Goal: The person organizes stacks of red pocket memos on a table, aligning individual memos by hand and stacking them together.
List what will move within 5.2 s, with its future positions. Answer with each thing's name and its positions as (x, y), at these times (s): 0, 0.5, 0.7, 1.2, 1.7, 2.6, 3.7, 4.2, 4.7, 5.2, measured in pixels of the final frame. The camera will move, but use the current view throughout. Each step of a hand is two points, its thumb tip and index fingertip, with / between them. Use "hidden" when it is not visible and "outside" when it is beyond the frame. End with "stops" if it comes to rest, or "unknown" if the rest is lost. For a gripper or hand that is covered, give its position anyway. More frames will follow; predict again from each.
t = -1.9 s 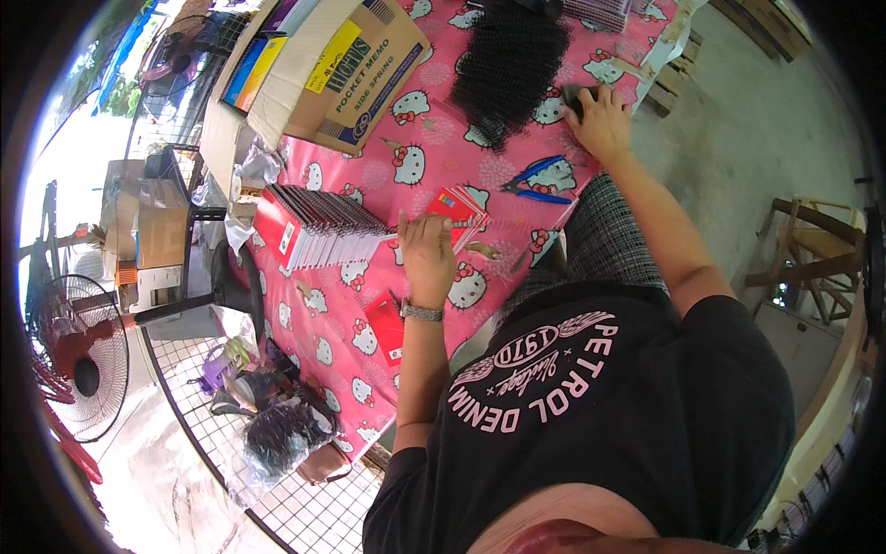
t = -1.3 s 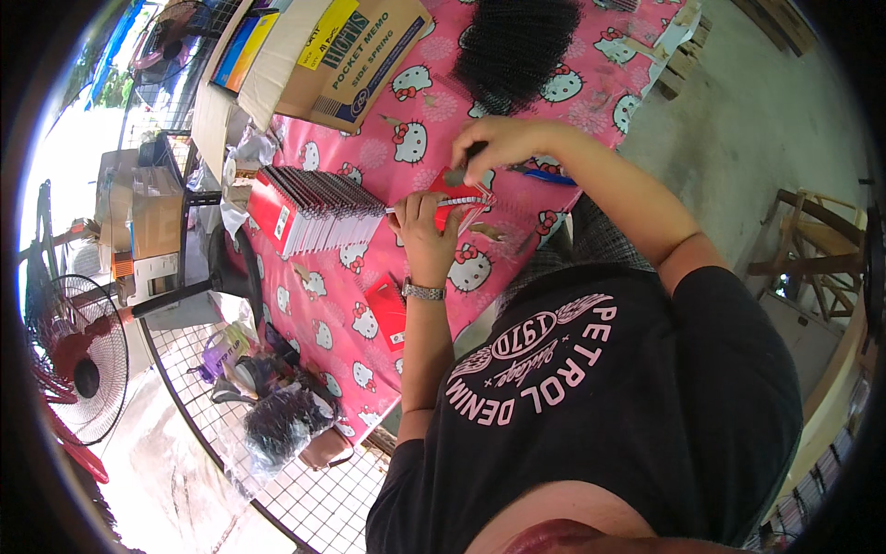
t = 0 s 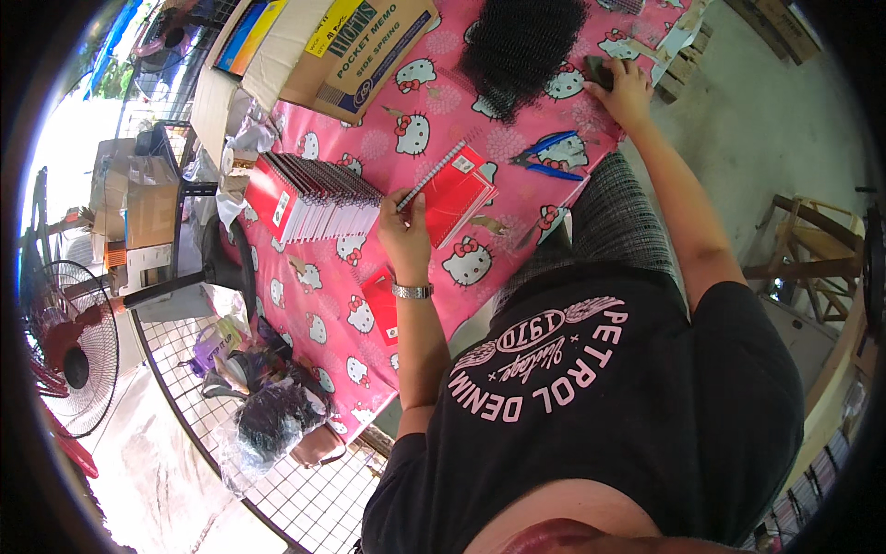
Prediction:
blue-handled pliers: (543, 157) (506, 179) (451, 216) (499, 181) (548, 162) stops
red pocket memo: (443, 187) (445, 177) (447, 169) (396, 250) (382, 294) (384, 304) stops
red pocket memo: (468, 201) (468, 201) (468, 201) (468, 201) (468, 201) (468, 201) (468, 201) (468, 201) (468, 201) (448, 196)
black spiral coil: (431, 175) (428, 171) (431, 168) (377, 254) (400, 293) (403, 297) (403, 297) (403, 297) (403, 297) hidden
black spiral coil: hidden hidden hidden hidden hidden hidden hidden hidden (452, 116) (478, 154)
left hand: (418, 197)/(409, 194) (418, 206)/(411, 199) (421, 210)/(413, 199) (385, 288)/(375, 283) (388, 291)/(376, 287) (464, 223)/(456, 201) (461, 223)/(456, 202) (462, 222)/(454, 200) (459, 223)/(451, 201) (453, 231)/(451, 212)
right hand: (583, 77)/(605, 57) (511, 200)/(498, 162) (465, 231)/(446, 194) (508, 201)/(504, 176) (460, 98)/(457, 84) (440, 94)/(422, 84) (428, 98)/(413, 92) (410, 96)/(396, 96) (403, 100)/(397, 99) (471, 156)/(446, 149)

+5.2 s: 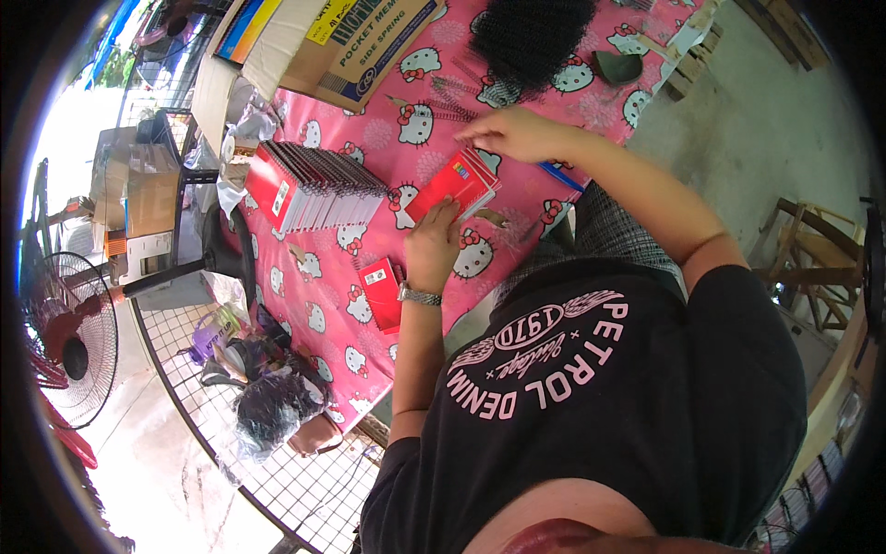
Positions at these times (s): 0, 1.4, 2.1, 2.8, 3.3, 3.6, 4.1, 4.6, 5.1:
red pocket memo: (448, 190) (452, 205) (462, 198) (475, 191) (471, 192) (472, 193) (469, 188) stops
black spiral coil: (482, 145) (469, 182) (466, 179) (480, 174) (482, 180) (482, 182) (483, 180) (488, 176) (485, 183)
left hand: (454, 222)/(453, 204) (429, 202)/(425, 184) (447, 184)/(435, 182) (462, 175)/(451, 171) (460, 180)/(452, 174) (466, 185)/(452, 178) (466, 193)/(458, 175) (474, 184)/(462, 170) (468, 193)/(460, 178)
right hand: (474, 148)/(449, 140) (463, 186)/(453, 176) (455, 181)/(448, 177) (469, 175)/(464, 171) (483, 185)/(473, 184) (484, 190)/(471, 180) (491, 192)/(483, 172) (494, 182)/(487, 175) (484, 180)/(475, 162)

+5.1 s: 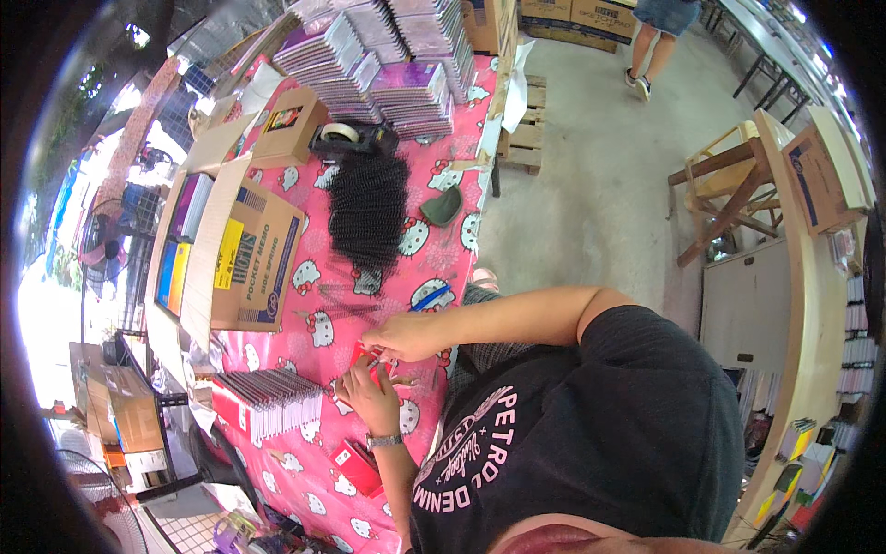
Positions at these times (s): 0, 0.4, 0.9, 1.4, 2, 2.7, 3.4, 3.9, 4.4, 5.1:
dark green rubber pad: (442, 208) (445, 197) (365, 331) (370, 348) (352, 359) (415, 213) (431, 221) stops
blue-handled pliers: (431, 299) (431, 299) (431, 299) (431, 299) (431, 299) (431, 299) (389, 361) (381, 401) (424, 302) (424, 302)
red pocket memo: (368, 367) (372, 369) (372, 368) (372, 368) (366, 374) (357, 350) (351, 356) (350, 373) (354, 459) (356, 468)
black spiral coil: (383, 357) (397, 348) (405, 349) (405, 345) (379, 357) (347, 348) (340, 355) (344, 363) (364, 451) (362, 454)
left hand: (378, 369)/(367, 360) (373, 367)/(364, 358) (383, 368)/(366, 362) (387, 361)/(359, 359) (370, 369)/(349, 369) (347, 377)/(340, 374) (351, 377)/(346, 374) (361, 391)/(348, 384) (356, 457)/(326, 452) (393, 388)/(374, 375)
right hand: (382, 355)/(369, 344) (419, 244)/(415, 213) (379, 336)/(355, 328) (382, 359)/(360, 357) (366, 360)/(345, 359) (405, 236)/(411, 210) (412, 362)/(382, 337) (391, 400)/(377, 383) (367, 303)/(353, 288) (353, 289)/(332, 286)

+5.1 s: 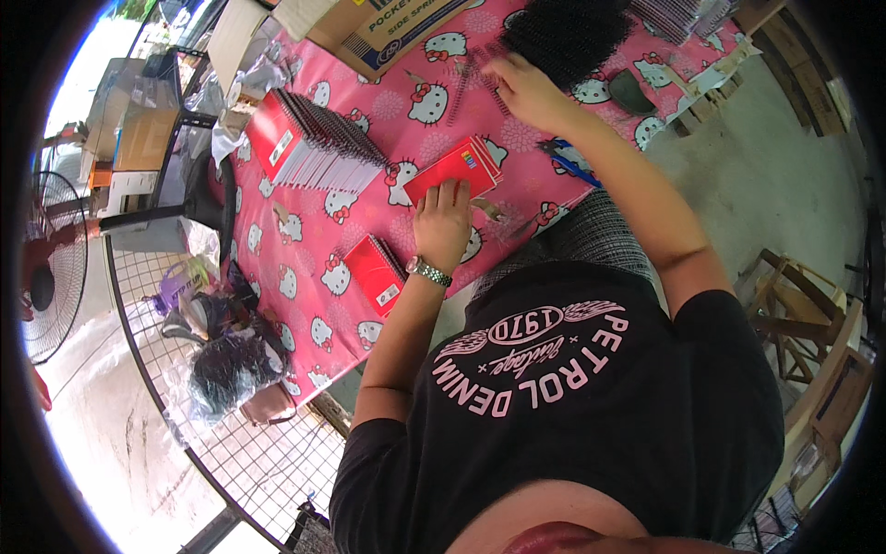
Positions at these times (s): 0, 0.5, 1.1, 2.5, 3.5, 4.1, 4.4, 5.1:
dark green rubber pad: (630, 93) (630, 93) (630, 93) (480, 180) (456, 164) (457, 119) (633, 96) (633, 97)
blue-handled pliers: (569, 162) (569, 162) (569, 162) (569, 162) (569, 162) (569, 162) (569, 162) (459, 205)
red pocket memo: (450, 175) (449, 173) (459, 184) (472, 197) (455, 196) (450, 193) (447, 158) (453, 161)
black spiral coil: (491, 83) (500, 150) (498, 175) hidden (480, 180) (441, 181) (430, 149) (437, 150)
left hand: (466, 208)/(459, 182) (448, 183)/(445, 166) (465, 188)/(456, 174) (462, 192)/(444, 179) (445, 196)/(418, 183) (429, 190)/(409, 184) (413, 184)/(404, 181) (417, 190)/(406, 182)
right hand: (504, 87)/(484, 69) (499, 167)/(492, 141) (495, 172)/(477, 164) (499, 176)/(463, 162) (466, 166)/(448, 166) (466, 131)/(465, 119) (611, 105)/(625, 90) (460, 220)/(449, 182)

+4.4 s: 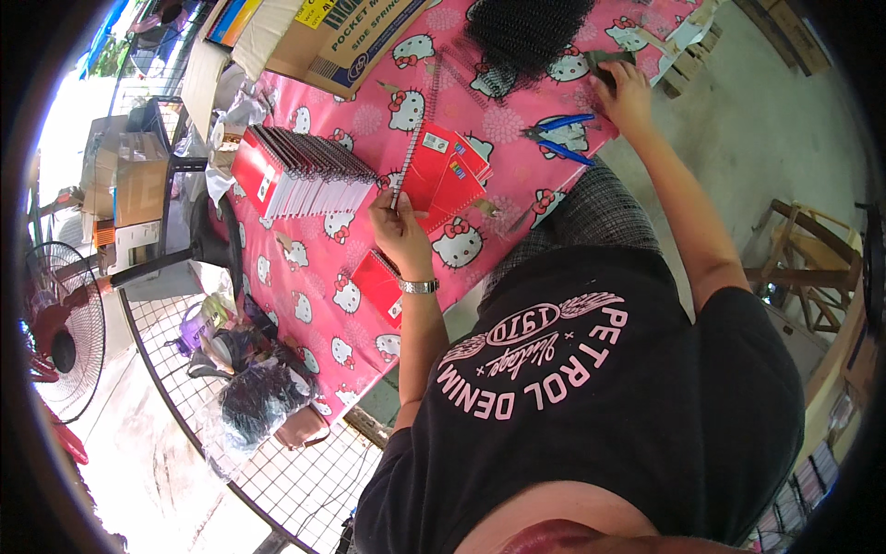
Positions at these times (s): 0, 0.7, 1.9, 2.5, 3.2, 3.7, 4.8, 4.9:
dark green rubber pad: (608, 64) (608, 65) (608, 65) (608, 65) (608, 65) (608, 65) (556, 70) (490, 133)
blue-handled pliers: (555, 136) (444, 212) (545, 153) stops
red pocket memo: (426, 165) (434, 166) (380, 290) stops
red pocket memo: (454, 191) (454, 191) (454, 191) (452, 176) (436, 167) (443, 175) (443, 181) (453, 180)
black spiral coil: (408, 159) (417, 159) (393, 278) (390, 276) stops
black spiral coil: hidden hidden hidden (462, 70) (424, 84) (476, 162) (495, 179) (505, 172)
left hand: (402, 195)/(393, 193) (408, 200)/(396, 194) (381, 305)/(359, 306) (437, 199)/(436, 184) (455, 160)/(437, 162) (444, 176)/(437, 164) (446, 186)/(428, 177) (456, 184)/(437, 173)
right hand: (588, 78)/(599, 59) (453, 224)/(435, 188) (427, 102)/(427, 82) (467, 91)/(467, 54) (434, 92)/(426, 85) (470, 160)/(456, 155) (554, 94)/(554, 67) (503, 141)/(480, 116)

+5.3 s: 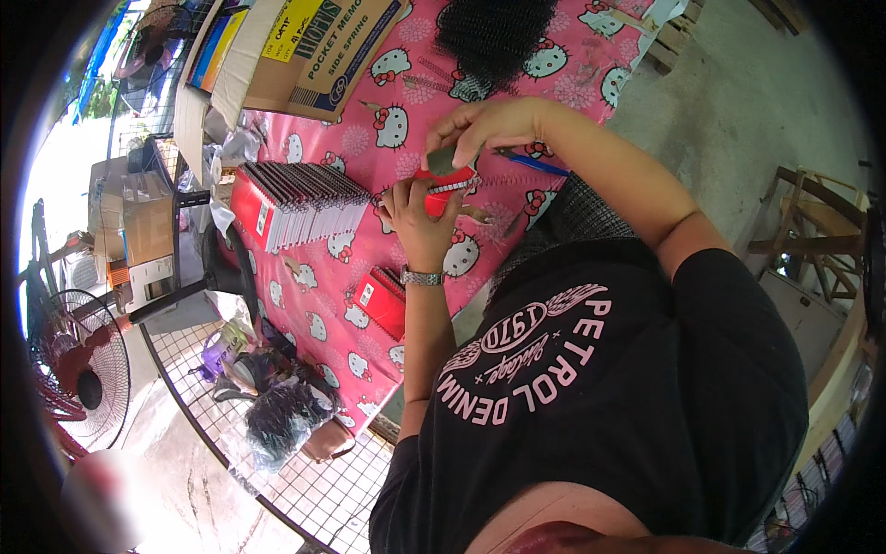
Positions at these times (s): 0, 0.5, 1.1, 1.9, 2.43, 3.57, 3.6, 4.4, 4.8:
dark green rubber pad: (443, 161) (440, 165) (477, 68) (578, 55) stops
blue-handled pliers: (527, 159) (527, 159) (527, 159) (455, 203) (436, 223) (540, 167) stops
red pocket memo: (440, 193) (435, 190) (431, 191) (431, 166) (428, 168) (379, 302) stops
red pocket memo: (439, 169) (439, 169) (439, 169) (439, 169) (439, 169) (437, 180) (436, 180) (423, 194) (424, 197)
black spiral coil: (496, 179) (476, 173) (424, 181) (417, 155) (414, 161) (389, 286) stops
left hand: (456, 194)/(431, 184) (437, 192)/(410, 185) (421, 189)/(401, 187) (401, 199)/(396, 193) (406, 208)/(401, 202) (455, 207)/(446, 188) (454, 208)/(446, 189) (425, 206)/(417, 190) (445, 196)/(424, 190)
right hand: (464, 176)/(434, 175) (447, 174)/(430, 172) (476, 85)/(479, 61) (464, 221)/(481, 207) (442, 235)/(442, 219) (429, 66)/(425, 59) (428, 65)/(424, 60) (384, 73)/(369, 67) (382, 85)/(362, 78)

